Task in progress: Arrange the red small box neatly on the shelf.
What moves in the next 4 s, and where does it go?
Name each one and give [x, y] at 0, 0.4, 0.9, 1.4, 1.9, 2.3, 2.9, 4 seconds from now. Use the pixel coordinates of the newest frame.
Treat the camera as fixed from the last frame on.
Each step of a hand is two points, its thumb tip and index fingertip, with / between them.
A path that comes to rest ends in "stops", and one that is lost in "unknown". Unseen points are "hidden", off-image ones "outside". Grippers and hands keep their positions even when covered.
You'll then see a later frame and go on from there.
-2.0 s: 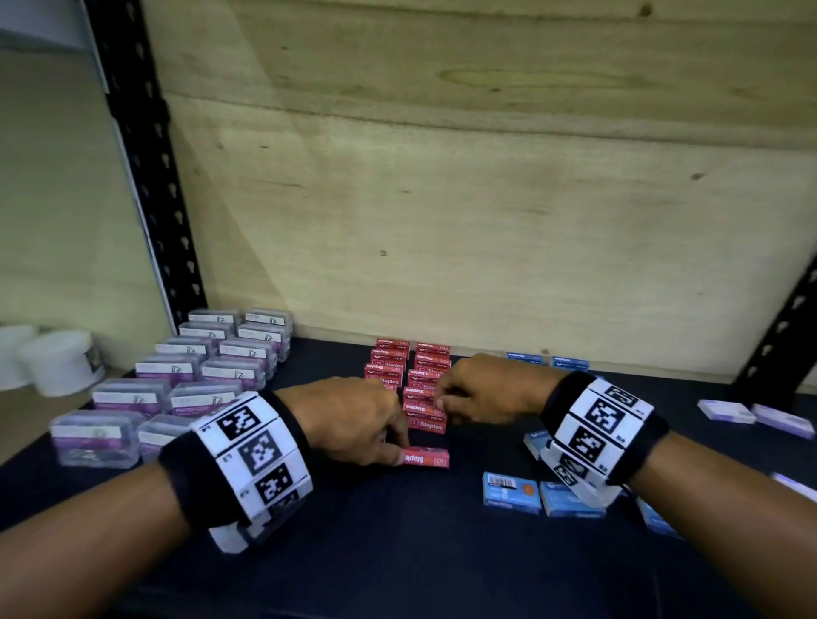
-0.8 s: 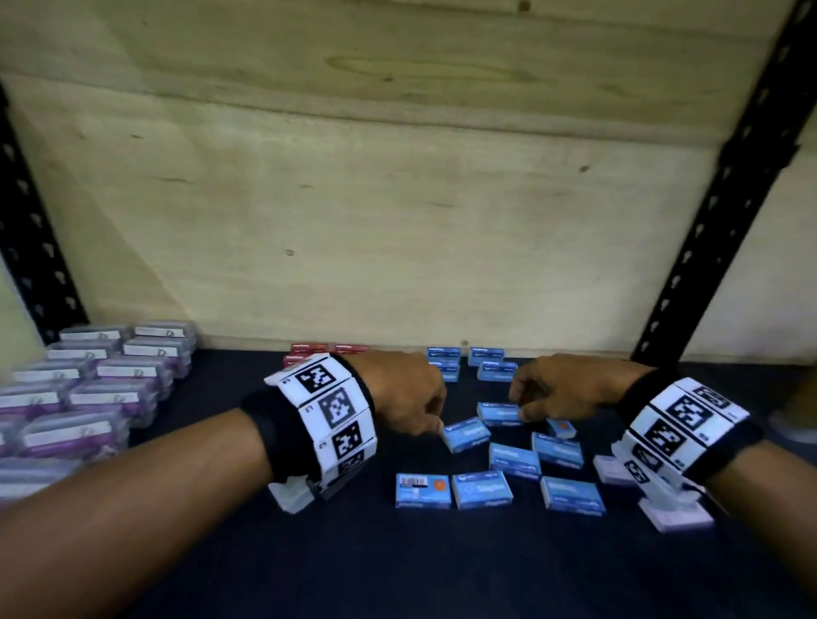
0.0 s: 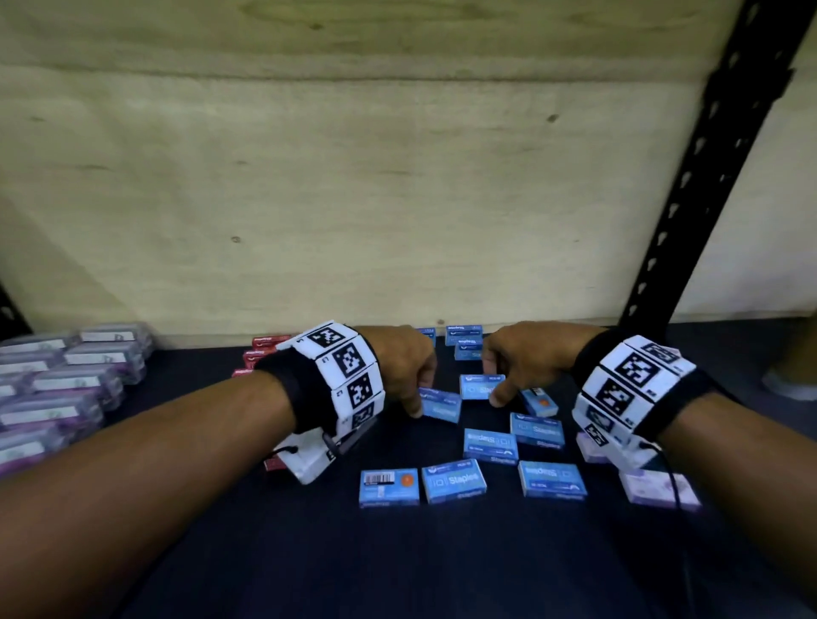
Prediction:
small blue staples box: [439, 405] [417, 375] stops
small blue staples box: [481, 387] [479, 371] [476, 367] stops
small blue staples box with orange sticker: [388, 486] [388, 486] [388, 486] [388, 486] [388, 486] [389, 488] [397, 435] [438, 398]
small blue staples box with orange sticker: [539, 401] [539, 401] [539, 401] [539, 401] [539, 401] [532, 398] [520, 392] [504, 381]
left hand: [421, 410]/[425, 389] [402, 373]/[389, 370] [409, 363]/[407, 357] [411, 368]/[410, 355] [419, 387]/[401, 348] [393, 485]/[392, 441] [386, 427]/[393, 422] [432, 392]/[437, 373]
right hand: [488, 403]/[490, 375] [490, 376]/[490, 357] [485, 369]/[488, 352] [483, 375]/[486, 356] [493, 375]/[504, 362] [505, 402]/[553, 400] [531, 388]/[526, 393] [501, 392]/[497, 374]

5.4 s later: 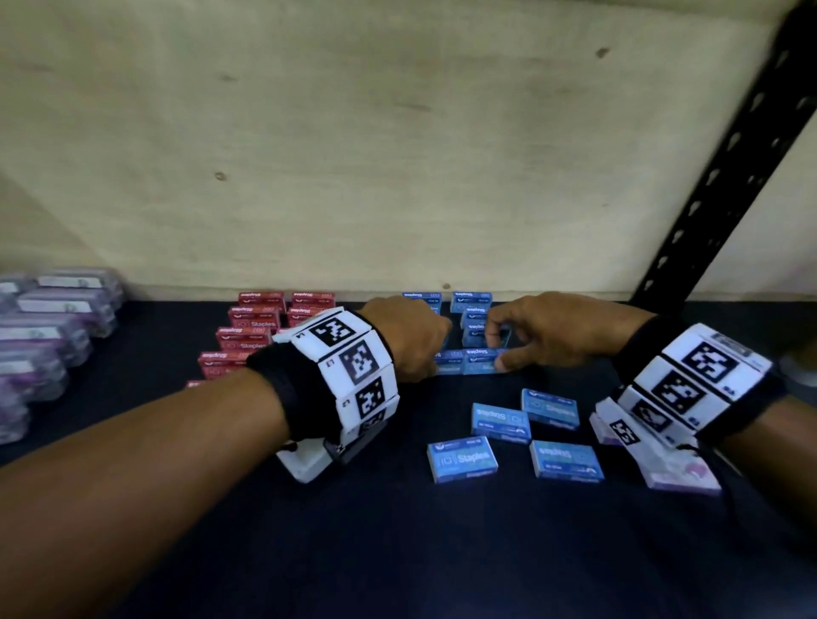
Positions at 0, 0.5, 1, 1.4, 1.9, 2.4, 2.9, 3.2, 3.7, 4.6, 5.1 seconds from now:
small blue staples box: [500, 422] [500, 422] [500, 422] [500, 422] [507, 422] [483, 391] [436, 403] [439, 394] [445, 388] [448, 386] [452, 386]
small blue staples box: [550, 408] [550, 408] [550, 408] [550, 409] [549, 402] [550, 404] [529, 386] [523, 384] [511, 378] stops
left hand: [440, 365]/[436, 337] [430, 360]/[417, 340] [430, 374]/[423, 316] [457, 375]/[444, 357] [514, 435]/[508, 402] [485, 404]/[510, 371] [423, 401]/[419, 377] [424, 392]/[422, 367] [434, 391]/[423, 370] [439, 395]/[431, 348] [468, 475]/[421, 440]
right hand: [490, 366]/[492, 346] [501, 361]/[503, 339] [507, 368]/[520, 322] [550, 411]/[557, 391] [559, 422]/[566, 405] [564, 432]/[572, 403] [541, 400]/[540, 377] [540, 396]/[540, 371] [528, 385]/[528, 363] [529, 392]/[534, 356] [556, 471]/[550, 430]

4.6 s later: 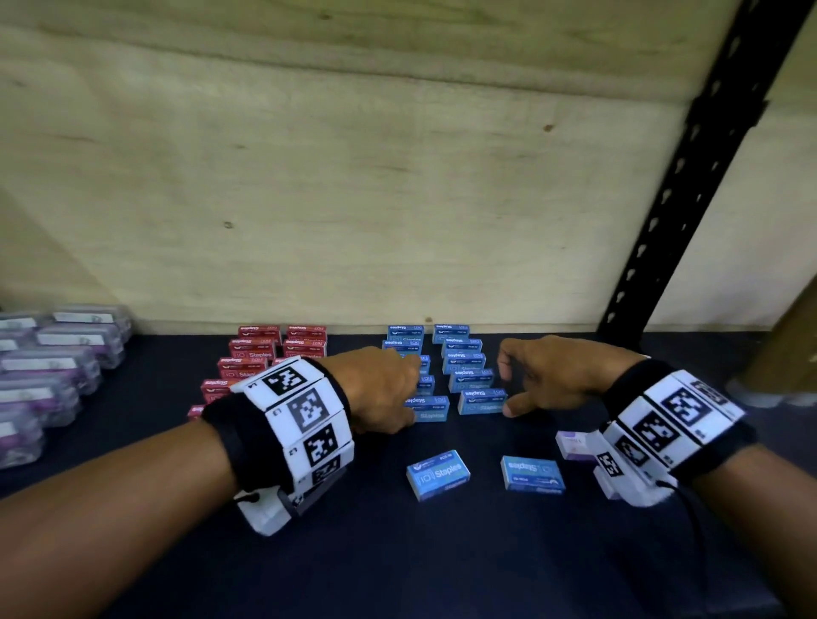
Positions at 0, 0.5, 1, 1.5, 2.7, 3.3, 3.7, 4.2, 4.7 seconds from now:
small blue staples box: [438, 473] [444, 469] [430, 465] [414, 445] [436, 435] [429, 433] [400, 435] stops
small blue staples box: [532, 475] [532, 473] [522, 446] [491, 443] [490, 431] stops
small white and purple box: hidden [589, 358] [589, 358] [589, 358] [589, 358] [589, 358] [589, 358] [597, 354] [566, 347]
small white and purple box: hidden [641, 365] [641, 365] [641, 365] hidden hidden [639, 353] [633, 347] [616, 338]
left hand: [419, 415]/[413, 374] [443, 484]/[403, 456] [421, 483]/[427, 453] [405, 457]/[392, 436] [421, 439]/[405, 429] [428, 437]/[410, 406] [536, 356]/[516, 346] [593, 364]/[571, 340] [557, 343]/[557, 331]
right hand: [501, 413]/[505, 380] [522, 481]/[518, 445] [527, 474]/[518, 436] [488, 461]/[490, 438] [502, 440]/[497, 419] [539, 420]/[526, 393] [641, 355]/[631, 345] [636, 373]/[625, 353] [620, 366]/[616, 345]

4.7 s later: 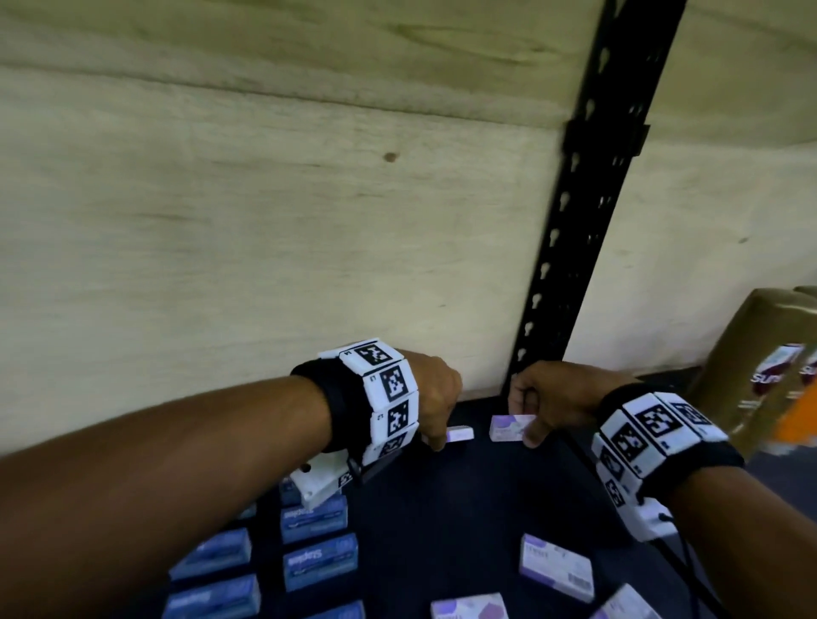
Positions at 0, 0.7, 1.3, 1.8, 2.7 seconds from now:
small white and purple box: [457, 434] [412, 425] [417, 419] [418, 418] [424, 427]
small white and purple box: [511, 428] [462, 417] [459, 411] [458, 410] [470, 421]
left hand: [446, 428]/[449, 407] [401, 410]/[401, 401] [403, 408]/[406, 397] [409, 400]/[405, 396] [465, 572]/[440, 537]
right hand: [527, 446]/[520, 421] [474, 423]/[473, 406] [471, 416]/[471, 401] [469, 418]/[469, 402] [523, 520]/[532, 492]

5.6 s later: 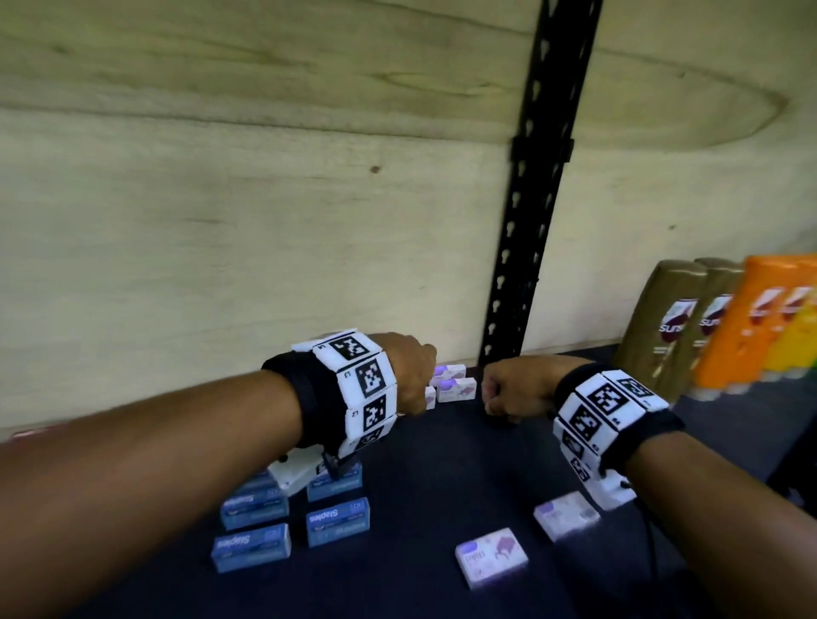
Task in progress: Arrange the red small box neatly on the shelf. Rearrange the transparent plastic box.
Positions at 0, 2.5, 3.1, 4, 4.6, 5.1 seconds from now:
small white and purple box: [492, 556] hidden [429, 420] hidden hidden hidden
small white and purple box: [566, 514] [468, 408] [469, 407] hidden hidden hidden
right hand: [492, 411]/[496, 414] [488, 398]/[476, 390] [480, 402]/[482, 387] [250, 423]/[276, 392] outside outside

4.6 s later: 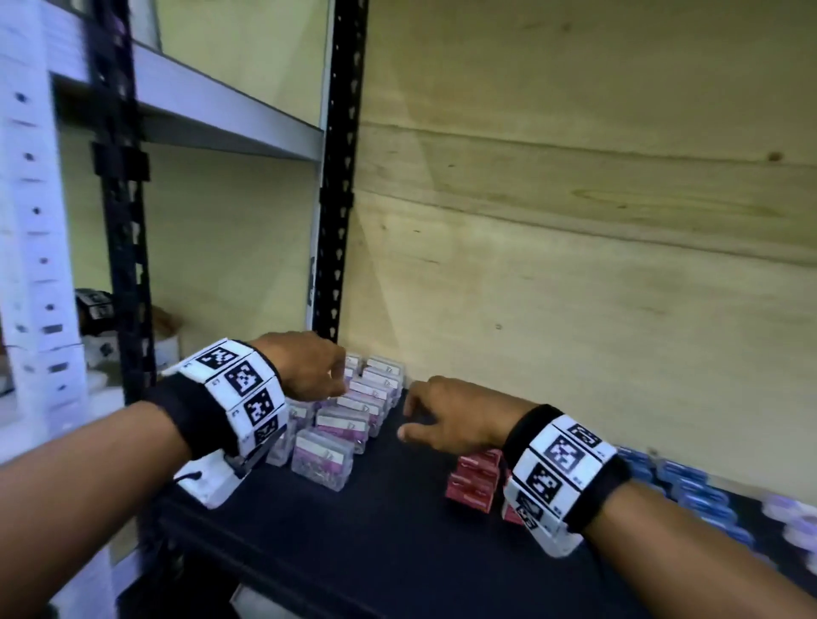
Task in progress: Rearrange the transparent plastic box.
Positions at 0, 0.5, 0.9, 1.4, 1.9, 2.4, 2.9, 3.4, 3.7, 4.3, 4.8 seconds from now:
transparent plastic box with purple label: [278, 443] [260, 441] [270, 455] [298, 480] [311, 493] stops
transparent plastic box with purple label: [322, 458] [316, 459] [327, 469] [356, 499] [368, 512] stops
transparent plastic box with purple label: [297, 413] [297, 413] [297, 413] [297, 413] [297, 413] [297, 413] [285, 416] [288, 419] [299, 434] [315, 453] [329, 461]
transparent plastic box with purple label: [342, 426] [342, 426] [342, 426] [342, 426] [342, 426] [342, 426] [340, 431] [342, 436] [353, 449] [374, 469] [383, 478]
left hand: [351, 387]/[338, 380] [273, 407]/[263, 408] [292, 426]/[283, 432] [317, 449]/[325, 447] [325, 458]/[337, 461] [331, 445]/[345, 438] [284, 384]/[290, 383] [289, 395]/[292, 393] [305, 407]/[309, 404] [317, 435]/[325, 430] [322, 451]/[329, 447]
right hand: [397, 434]/[409, 416] [315, 451]/[319, 437] [327, 461]/[327, 448] [359, 491]/[356, 480] [369, 509]/[370, 492] [374, 503]/[370, 492] [352, 416]/[348, 408] [341, 418]/[337, 413] [350, 434]/[346, 426] [372, 463]/[367, 455] [384, 480]/[380, 470]

